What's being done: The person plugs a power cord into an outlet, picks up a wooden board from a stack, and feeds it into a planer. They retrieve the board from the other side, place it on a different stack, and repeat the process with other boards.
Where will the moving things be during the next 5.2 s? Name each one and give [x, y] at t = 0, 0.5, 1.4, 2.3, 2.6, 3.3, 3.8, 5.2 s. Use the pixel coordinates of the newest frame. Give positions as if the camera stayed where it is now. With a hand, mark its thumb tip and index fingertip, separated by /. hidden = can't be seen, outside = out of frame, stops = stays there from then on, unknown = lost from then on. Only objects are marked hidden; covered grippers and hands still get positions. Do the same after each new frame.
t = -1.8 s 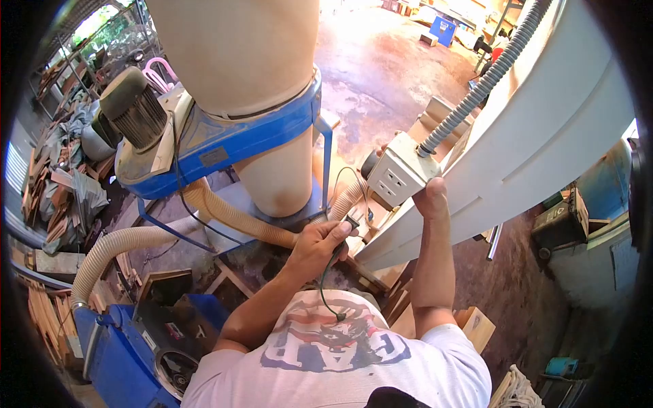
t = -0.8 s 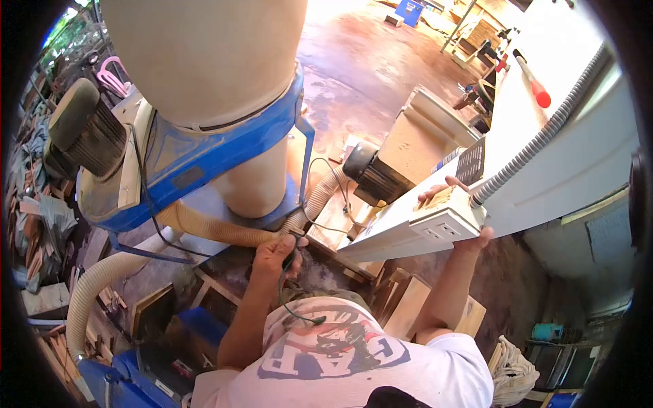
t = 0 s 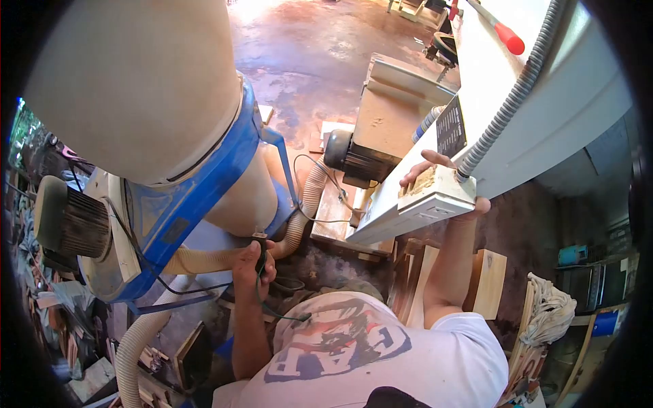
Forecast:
black power plug with cord: [259, 245] [280, 244] [272, 234] [252, 229] [249, 229] [250, 233] [250, 231] [240, 225]
left hand: [252, 241]/[270, 245] [269, 238]/[287, 242] [260, 228]/[279, 235] [241, 220]/[259, 229] [238, 220]/[257, 228] [241, 225]/[258, 234] [240, 225]/[255, 234] [234, 218]/[246, 226]
right hand: [491, 212]/[422, 150] [486, 213]/[425, 161] [479, 207]/[429, 158] [473, 203]/[427, 147] [475, 203]/[431, 154] [473, 201]/[427, 146] [476, 199]/[429, 146] [475, 205]/[426, 148]

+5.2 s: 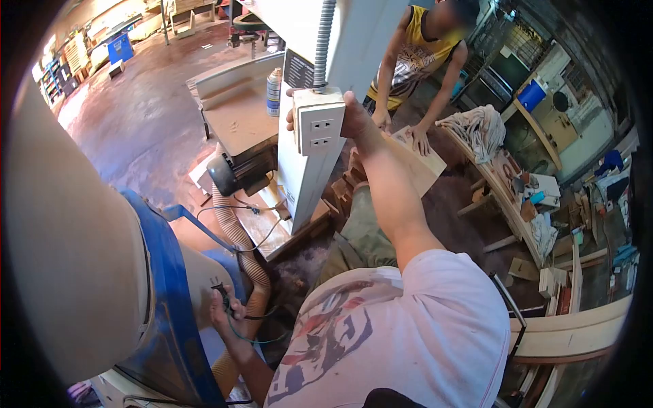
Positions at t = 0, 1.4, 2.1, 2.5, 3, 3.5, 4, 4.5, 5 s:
black power plug with cord: [220, 291] [255, 271] [261, 276] [264, 279] [263, 281] [267, 282] [267, 284] [267, 285] [281, 276]
white outlet box on flexible conduit: [318, 121] [327, 118] [334, 115] stops
left hand: [212, 291]/[225, 287] [260, 271]/[260, 255] [261, 273]/[263, 264] [264, 276]/[266, 266] [263, 277]/[266, 268] [267, 278]/[270, 269] [267, 280]/[271, 270] [268, 285]/[269, 276] [284, 276]/[282, 270]
right hand: [355, 92]/[290, 96] [360, 96]/[294, 97] [372, 95]/[292, 102] [372, 96]/[292, 99] [370, 95]/[292, 103] [375, 103]/[294, 100] [374, 98]/[295, 100] [374, 103]/[294, 100] [365, 102]/[295, 101]

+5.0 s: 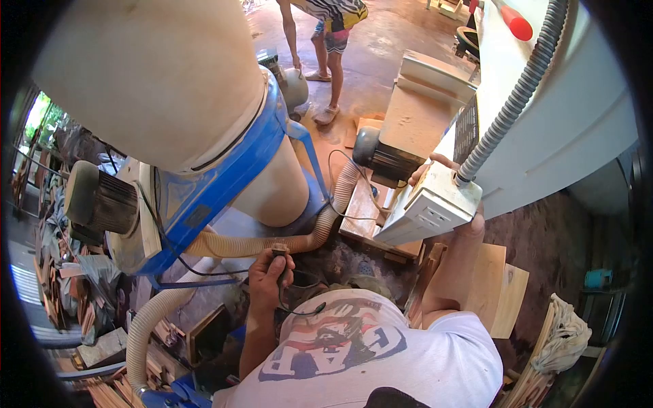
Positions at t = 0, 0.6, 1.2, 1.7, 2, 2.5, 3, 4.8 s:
black power plug with cord: [279, 254] [333, 224] [340, 210] [353, 204] [356, 197] [362, 193] [369, 193] [400, 132]
white outlet box on flexible conduit: [444, 199] [405, 157] [378, 157] [385, 161] [387, 159] [387, 161] [391, 162] [386, 71]
left hand: [279, 256]/[285, 252] [305, 261]/[314, 256] [328, 231]/[332, 248] [342, 223]/[346, 236] [341, 216]/[344, 229] [350, 216]/[352, 226] [349, 219]/[356, 224] unknown
right hand: [479, 226]/[433, 154] [405, 177]/[372, 126] [418, 165]/[358, 128] [423, 199]/[368, 137] [420, 194]/[363, 135] [415, 202]/[366, 130] [413, 192]/[367, 137] unknown

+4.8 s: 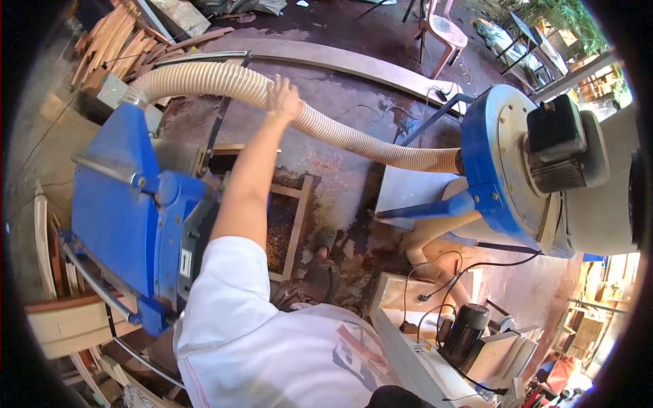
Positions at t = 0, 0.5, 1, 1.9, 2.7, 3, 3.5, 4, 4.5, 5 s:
ribbed beige dust hose: hidden [275, 143] [209, 244] stops
metal planer handwheel: hidden hidden [189, 321] [217, 333] [194, 345] [208, 332] [199, 339] [231, 304] [208, 329] [183, 357]

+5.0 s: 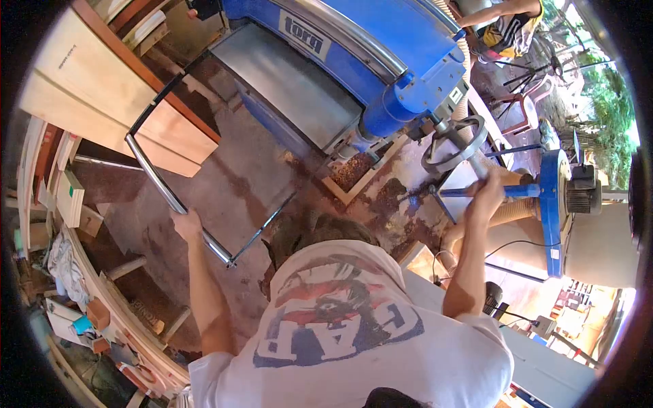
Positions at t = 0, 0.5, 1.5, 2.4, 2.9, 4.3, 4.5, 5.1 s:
left hand: [191, 208]/[173, 209] [191, 208]/[177, 211] [187, 209]/[178, 209] [147, 142]/[138, 123] [186, 11]/[185, 9] [190, 128]/[196, 111] [191, 161]/[200, 143] [173, 259]/[179, 249]
right hand: [488, 169]/[473, 173] [484, 161]/[480, 162] [448, 166]/[447, 172] [292, 263]/[292, 261] [269, 278]/[273, 276] [207, 296]/[214, 299] [185, 302]/[190, 303] [198, 331]/[204, 332]

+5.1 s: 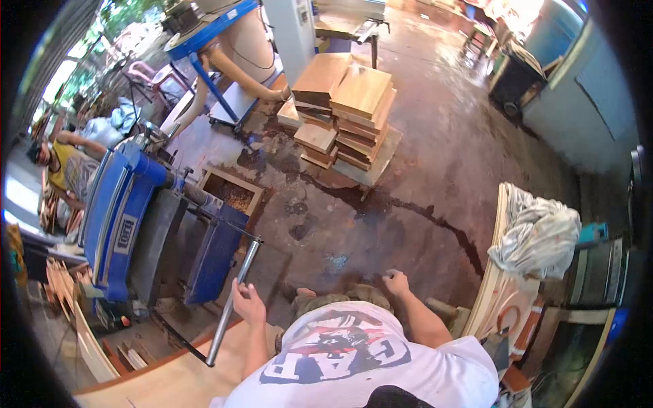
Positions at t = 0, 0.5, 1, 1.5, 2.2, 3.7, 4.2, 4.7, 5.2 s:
wooden board with a knot: [321, 75] [321, 75] [318, 71] [307, 56] [186, 183] [151, 242] [149, 234] stops
left hand: [249, 287]/[235, 279] [255, 274]/[247, 269] [230, 243]/[226, 242] [235, 189]/[229, 191] [204, 213]/[203, 203] [165, 259]/[174, 257] [159, 245]/[167, 247] [154, 239]/[168, 249] [173, 244]/[178, 255]
right hand: [383, 277]/[387, 271] [328, 129]/[326, 139] [317, 88]/[316, 100] [307, 72]/[314, 73] [238, 215]/[220, 198] [212, 232]/[210, 219] [210, 232]/[202, 216] [216, 219]/[212, 202] [253, 203]/[255, 187]

